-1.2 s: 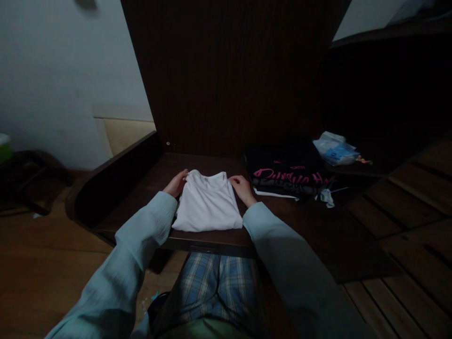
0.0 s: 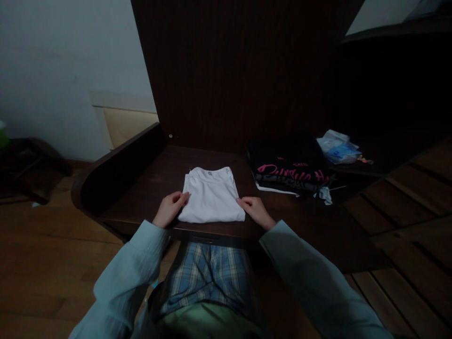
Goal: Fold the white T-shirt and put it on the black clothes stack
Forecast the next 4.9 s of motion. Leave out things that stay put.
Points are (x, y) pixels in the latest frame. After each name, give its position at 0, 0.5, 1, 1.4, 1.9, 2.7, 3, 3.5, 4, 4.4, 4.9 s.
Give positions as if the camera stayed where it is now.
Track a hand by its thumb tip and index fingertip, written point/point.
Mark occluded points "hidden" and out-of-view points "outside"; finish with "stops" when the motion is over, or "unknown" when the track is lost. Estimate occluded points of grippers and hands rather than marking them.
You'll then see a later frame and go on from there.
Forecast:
left hand: (189, 195)/(184, 205) (184, 196)/(181, 198) (189, 199)/(186, 194) (184, 195)/(181, 194) (181, 194)/(178, 194) (185, 197)/(181, 191) (186, 197)/(179, 194) (188, 215)/(188, 196) (184, 210)/(178, 197) (188, 221)/(187, 196) (186, 214)/(181, 198)
right hand: (236, 201)/(243, 212) (239, 198)/(242, 198) (236, 200)/(234, 198) (238, 201)/(238, 198) (238, 199)/(241, 198) (239, 203)/(238, 193) (239, 201)/(240, 195) (241, 218)/(237, 198) (243, 206)/(246, 199) (239, 223)/(235, 200) (241, 213)/(243, 200)

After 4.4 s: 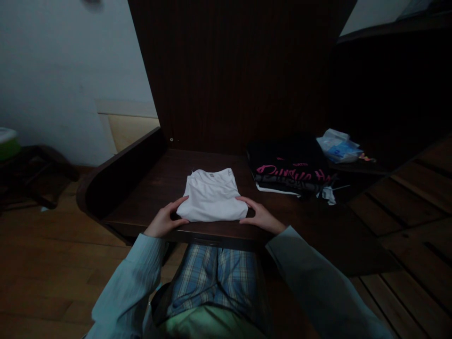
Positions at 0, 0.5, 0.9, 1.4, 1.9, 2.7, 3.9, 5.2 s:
left hand: (189, 222)/(187, 198) (187, 216)/(182, 200) (181, 197)/(184, 191) (192, 189)/(190, 182) (188, 178)/(185, 179) (192, 181)/(185, 181) (190, 175)/(189, 175) (182, 179)/(176, 175)
right hand: (239, 223)/(235, 201) (242, 213)/(243, 201) (244, 192)/(243, 190) (232, 192)/(233, 184) (233, 180)/(236, 179) (228, 173)/(230, 172) (193, 168)/(196, 168) (230, 171)/(234, 174)

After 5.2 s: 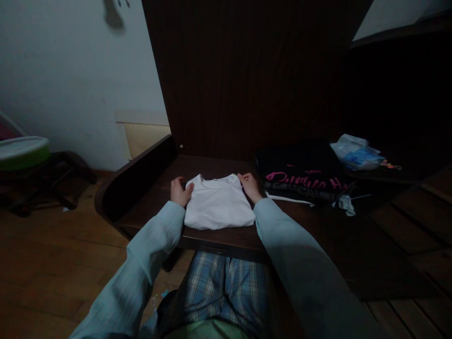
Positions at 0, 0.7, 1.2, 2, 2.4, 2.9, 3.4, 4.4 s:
white T-shirt: (218, 202) (218, 201) (217, 200) (300, 161) (298, 161) (304, 163) stops
left hand: (190, 185)/(184, 180) (203, 205)/(192, 188) (205, 199)/(195, 181) (283, 163)/(278, 155) (294, 184)/(296, 173) (220, 188)/(219, 174) (221, 192)/(217, 181) unknown
right hand: (238, 177)/(242, 181) (234, 199)/(240, 201) (233, 188)/(233, 176) (316, 165)/(314, 158) (292, 162)/(294, 154) (268, 166)/(260, 159) (220, 195)/(223, 184) unknown

